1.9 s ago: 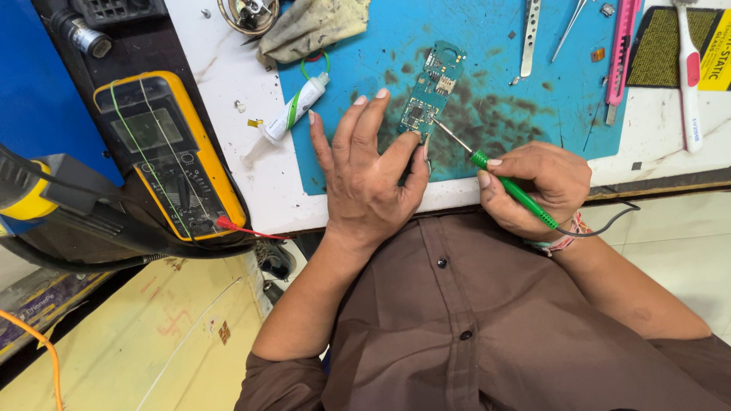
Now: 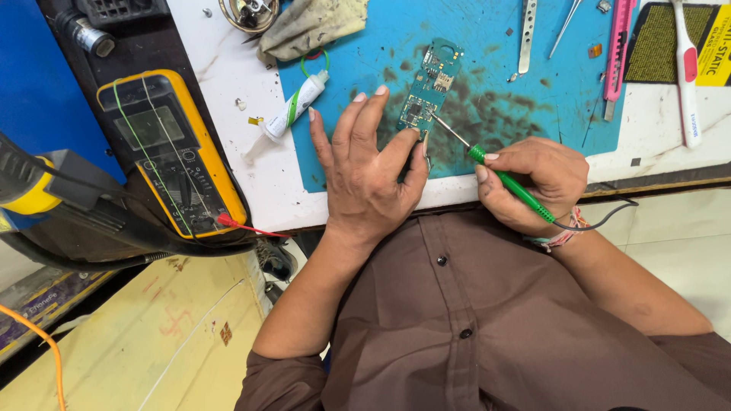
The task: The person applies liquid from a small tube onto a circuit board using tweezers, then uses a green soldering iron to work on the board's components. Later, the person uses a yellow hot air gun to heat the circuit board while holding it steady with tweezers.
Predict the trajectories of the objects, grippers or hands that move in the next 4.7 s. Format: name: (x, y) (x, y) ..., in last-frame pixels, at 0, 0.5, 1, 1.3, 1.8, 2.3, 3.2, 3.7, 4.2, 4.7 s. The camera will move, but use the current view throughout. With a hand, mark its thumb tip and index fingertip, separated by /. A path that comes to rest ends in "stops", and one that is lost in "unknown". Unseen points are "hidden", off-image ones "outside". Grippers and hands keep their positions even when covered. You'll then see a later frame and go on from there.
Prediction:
green soldering iron: (497, 171) (497, 170) (512, 170) (509, 170) (497, 168) stops
green circuit board: (429, 88) (429, 87) (429, 94) (436, 112) stops
left hand: (423, 149)/(413, 137) (423, 148)/(413, 137) (423, 150)/(400, 109) (402, 142)/(412, 92) (407, 149)/(407, 125) stops
right hand: (481, 165)/(494, 158) (481, 165)/(494, 157) (503, 164)/(517, 157) (500, 165)/(512, 156) (483, 164)/(494, 155) stops

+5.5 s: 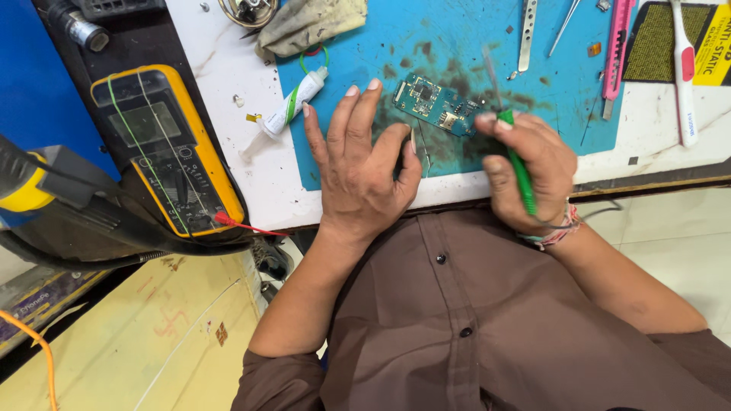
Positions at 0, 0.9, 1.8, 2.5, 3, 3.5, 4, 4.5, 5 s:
green soldering iron: (511, 139) (507, 147) (495, 156) stops
left hand: (409, 143)/(403, 129) (436, 150)/(400, 107) (423, 149)/(398, 116) stops
right hand: (483, 153)/(496, 125) (502, 161)/(503, 128) (482, 154)/(497, 145) stops

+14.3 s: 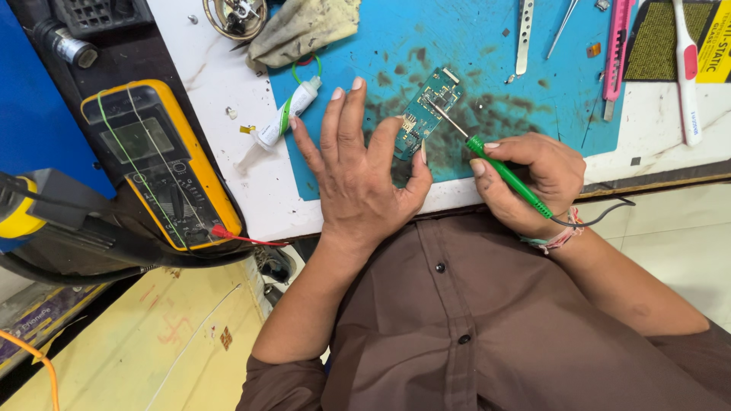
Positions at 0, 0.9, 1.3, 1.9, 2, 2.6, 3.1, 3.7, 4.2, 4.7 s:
green soldering iron: (491, 160) (496, 160) (500, 160) (498, 173) stops
green circuit board: (426, 112) (425, 112) (425, 111) (406, 119) (406, 119) (406, 121) (405, 120) (406, 120) (406, 120) hidden

